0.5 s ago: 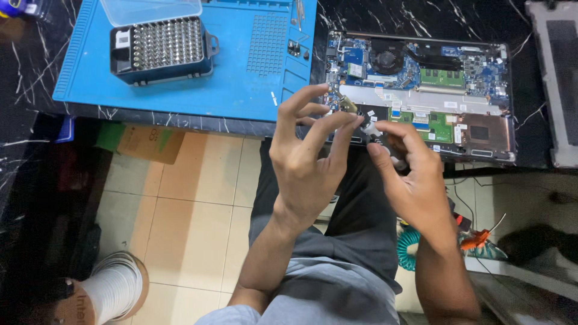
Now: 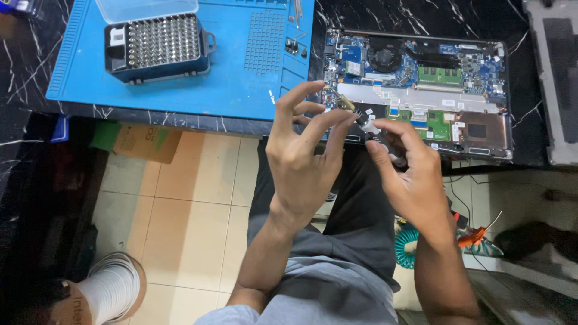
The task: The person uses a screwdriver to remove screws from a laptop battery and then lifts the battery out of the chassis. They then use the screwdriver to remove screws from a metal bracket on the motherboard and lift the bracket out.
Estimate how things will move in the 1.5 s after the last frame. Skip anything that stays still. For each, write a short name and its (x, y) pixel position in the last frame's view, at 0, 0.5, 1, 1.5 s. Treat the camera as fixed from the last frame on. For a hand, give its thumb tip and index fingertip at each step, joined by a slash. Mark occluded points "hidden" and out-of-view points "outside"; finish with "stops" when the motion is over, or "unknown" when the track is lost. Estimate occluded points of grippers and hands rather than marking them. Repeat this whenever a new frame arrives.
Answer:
black and silver precision screwdriver: (370, 129) (406, 117) (416, 105) (412, 104)
left hand: (347, 114)/(349, 119) (352, 102)/(350, 96) (351, 74)/(361, 56) (348, 72)/(358, 54)
right hand: (371, 145)/(372, 126) (405, 133)/(410, 116) (414, 119)/(419, 104) (410, 116)/(417, 101)

